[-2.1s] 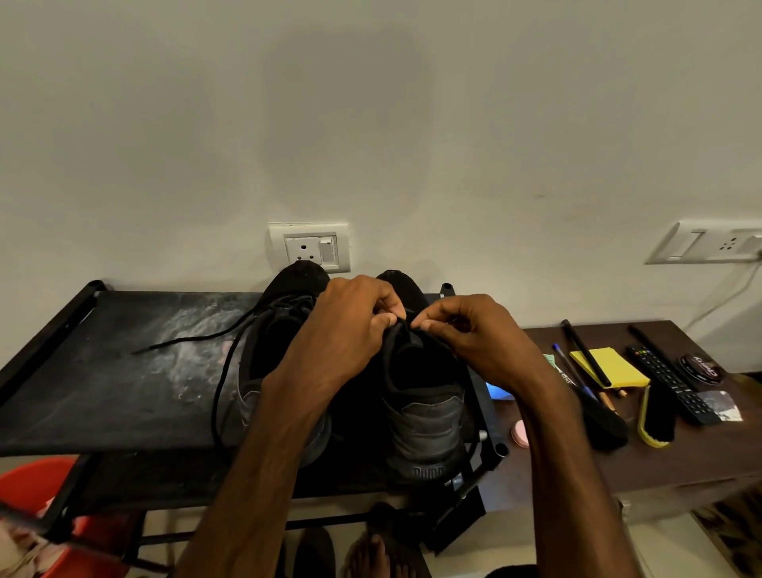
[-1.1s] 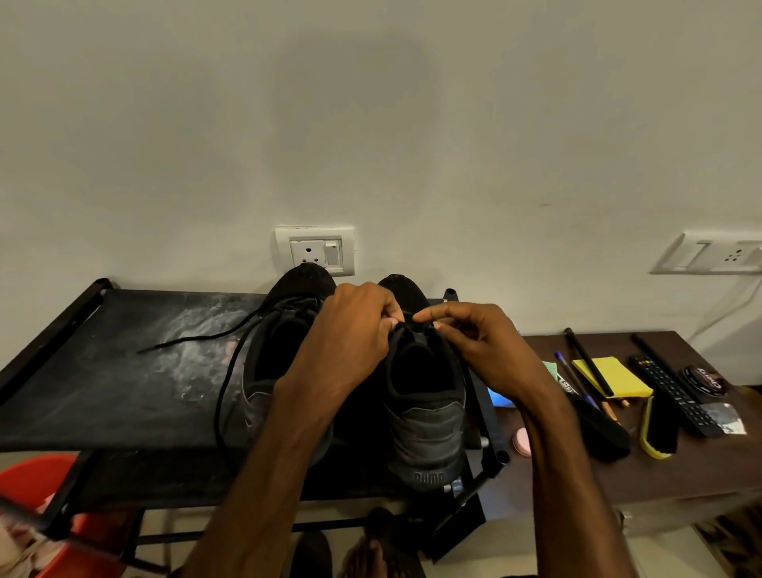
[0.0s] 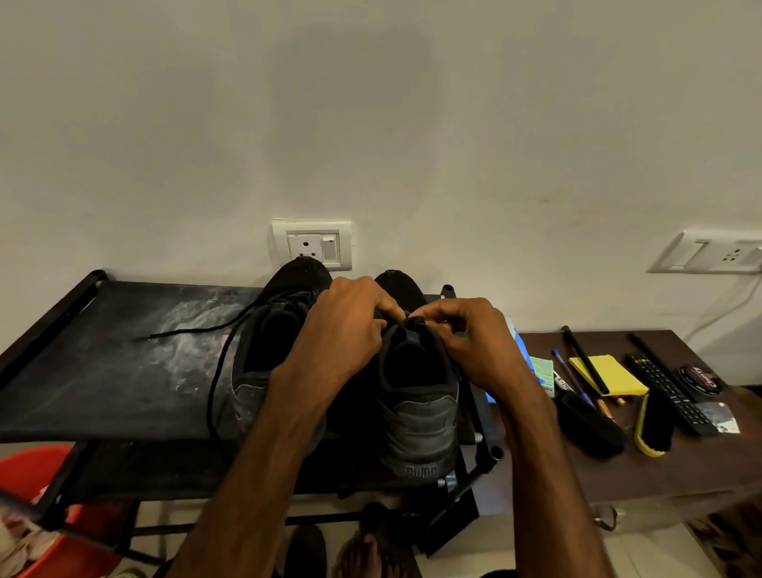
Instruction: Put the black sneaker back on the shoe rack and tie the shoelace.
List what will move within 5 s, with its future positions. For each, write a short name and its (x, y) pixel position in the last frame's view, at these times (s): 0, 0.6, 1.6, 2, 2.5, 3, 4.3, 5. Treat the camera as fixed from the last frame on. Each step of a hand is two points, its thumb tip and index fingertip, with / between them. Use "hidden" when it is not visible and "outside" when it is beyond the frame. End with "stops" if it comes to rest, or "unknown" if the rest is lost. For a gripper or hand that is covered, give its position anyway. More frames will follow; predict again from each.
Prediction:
black shoelace: (407, 319) (408, 313) (413, 309) (416, 306) (404, 311) stops
left hand: (386, 317)/(409, 309) (389, 308)/(402, 293) (396, 298)/(399, 304) (388, 308)/(405, 298) (393, 300)/(401, 309) (396, 343)/(393, 321) (390, 320)/(388, 312) (403, 314)/(392, 315)
right hand: (430, 322)/(414, 318) (429, 310)/(417, 315) (427, 309)/(416, 307) (433, 284)/(425, 297) (424, 311)/(412, 305) (428, 338)/(422, 307) (418, 344)/(427, 329) (421, 318)/(429, 312)

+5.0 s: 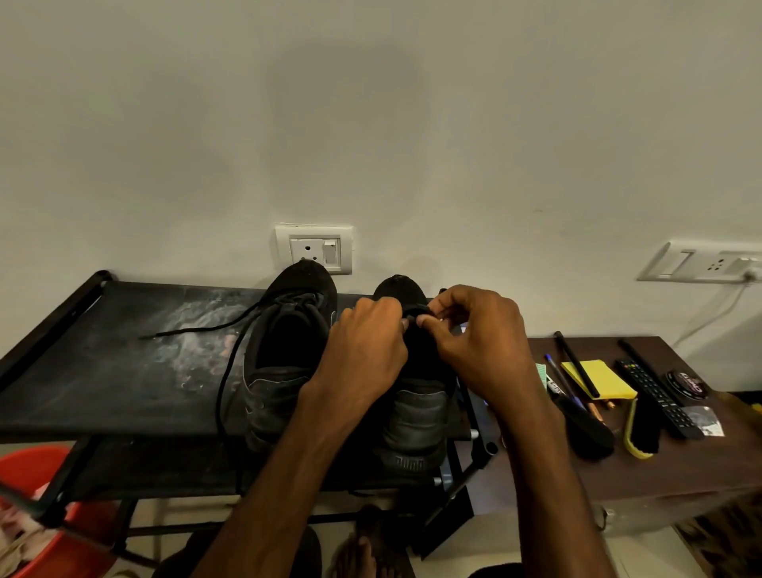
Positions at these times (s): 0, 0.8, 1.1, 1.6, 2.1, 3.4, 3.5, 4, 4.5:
left hand: (403, 317)/(393, 317) (402, 331)/(392, 320) (396, 321)/(387, 320) (391, 317)/(386, 323) (394, 322)/(386, 318) (390, 333)/(400, 298) (390, 336)/(397, 299) (387, 326)/(397, 322) (384, 330)/(400, 328)
right hand: (420, 321)/(428, 315) (422, 310)/(442, 320) (416, 310)/(434, 314) (422, 356)/(430, 314) (420, 329)/(429, 319) (426, 336)/(418, 324) (426, 337)/(418, 329) (429, 342)/(418, 322) (425, 348)/(414, 348)

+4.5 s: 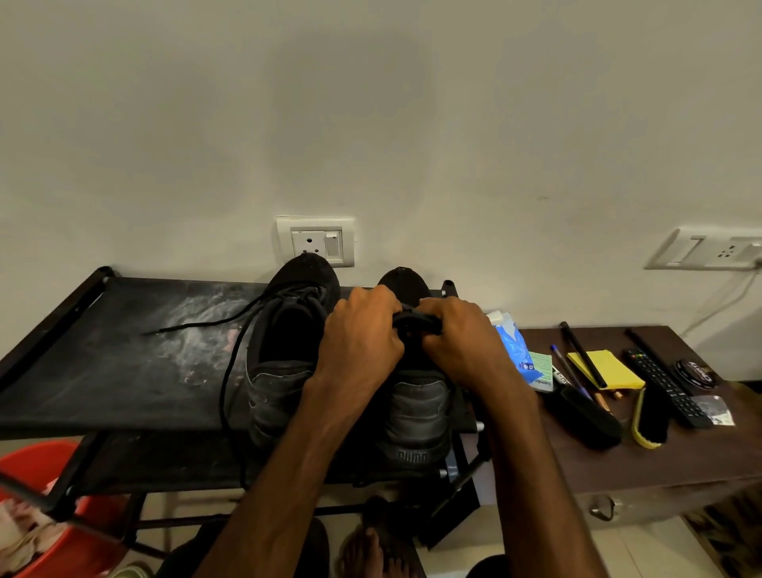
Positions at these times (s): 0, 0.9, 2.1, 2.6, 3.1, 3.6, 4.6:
black shoelace: (410, 309) (413, 311) (420, 308) (419, 310) (423, 308) (422, 308) (409, 267)
left hand: (387, 321)/(403, 318) (393, 321)/(389, 323) (379, 295)/(374, 326) (374, 310)/(382, 325) (384, 306)/(389, 316) (377, 302)/(387, 321) (402, 146)/(410, 186)
right hand: (429, 339)/(417, 338) (435, 322)/(430, 307) (464, 305)/(451, 320) (451, 321)/(442, 316) (454, 317)/(443, 322) (455, 316)/(444, 320) (476, 212)/(460, 249)

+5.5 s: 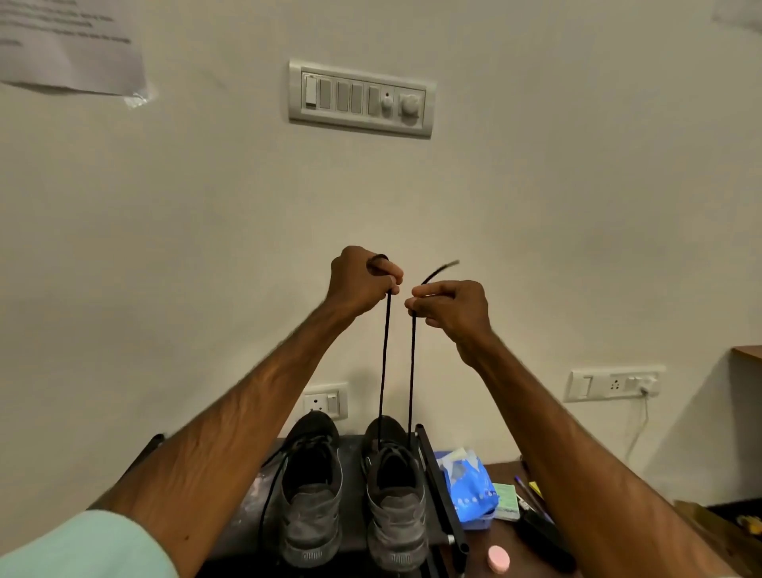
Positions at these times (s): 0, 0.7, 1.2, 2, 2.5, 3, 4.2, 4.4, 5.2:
black shoelace: (399, 358) (400, 326) (410, 326) (409, 325) (409, 317) (405, 316) (409, 323) stops
left hand: (388, 283)/(397, 279) (404, 236)/(400, 244) (427, 243)/(422, 239) (421, 240)/(417, 246) (412, 236)/(408, 238) (406, 231)/(399, 233) (413, 223)/(411, 221) (419, 223)/(416, 218) (426, 218)/(413, 229)
right hand: (411, 306)/(417, 297) (411, 257)/(411, 257) (425, 255)/(425, 251) (404, 443)/(409, 454) (415, 429)/(415, 442) (407, 336)/(405, 338) (420, 236)/(415, 240) (421, 236)/(416, 239) (417, 244)/(417, 249)

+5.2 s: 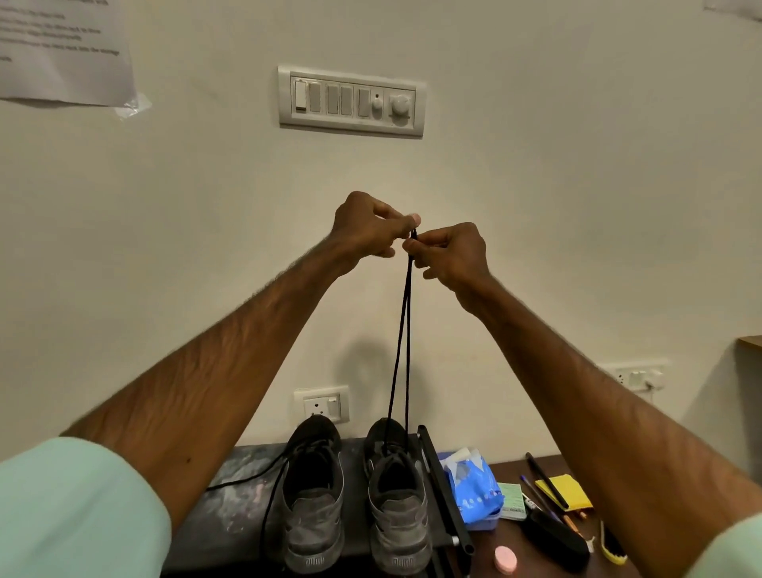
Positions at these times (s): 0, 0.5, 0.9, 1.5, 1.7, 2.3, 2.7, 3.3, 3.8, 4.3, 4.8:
black shoelace: (405, 324) (406, 326) (396, 331) (397, 347) (399, 345) (394, 356) (406, 350) (403, 365) (380, 420) (391, 423) (386, 450)
left hand: (417, 217)/(405, 228) (415, 282)/(421, 293) (404, 301)/(405, 304) (405, 298)/(402, 299) (408, 299)/(405, 301) (406, 301)/(400, 305) (385, 339)/(385, 340) (394, 417)/(396, 419) (378, 420)/(375, 421) (390, 417)/(388, 415) (392, 425)/(383, 450)
right hand: (410, 243)/(410, 248) (418, 241)/(418, 248) (434, 260)/(437, 256) (406, 344)/(411, 339) (404, 341)/(406, 335) (392, 342)/(388, 340) (403, 342)/(397, 343) (402, 350)/(395, 353) (389, 438)/(384, 436) (381, 438)/(378, 433) (393, 467)/(390, 465)

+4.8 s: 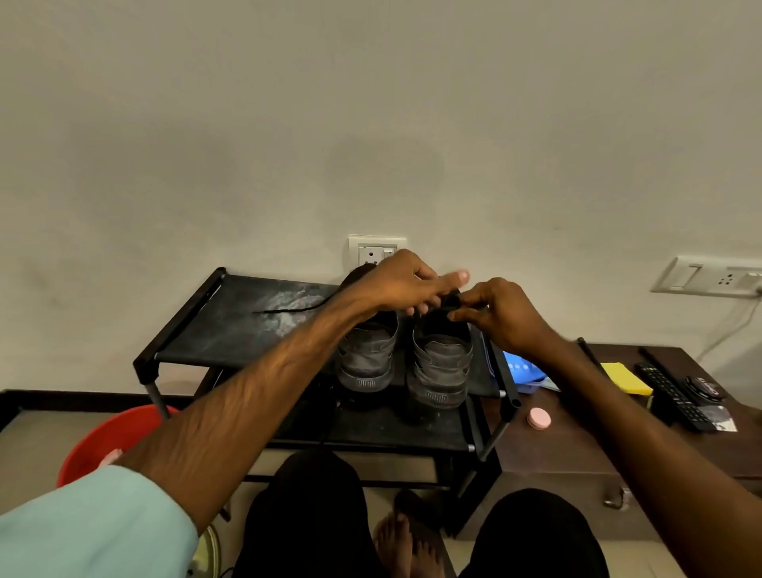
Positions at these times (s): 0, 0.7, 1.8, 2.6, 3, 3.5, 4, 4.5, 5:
black shoelace: (450, 299) (443, 319) hidden (450, 306) stops
left hand: (465, 272)/(446, 298) (441, 325)/(426, 320) (451, 305)/(441, 296) (448, 328)/(436, 312) (438, 317)/(429, 297) (450, 316)/(438, 305) (447, 315)/(440, 297) stops
right hand: (453, 317)/(450, 315) (449, 327)/(443, 315) (462, 321)/(464, 321) (452, 332)/(447, 331) (462, 321)/(450, 318) (459, 322)/(470, 317) (463, 322)/(474, 321) (456, 324)/(474, 300) (442, 325)/(460, 296)

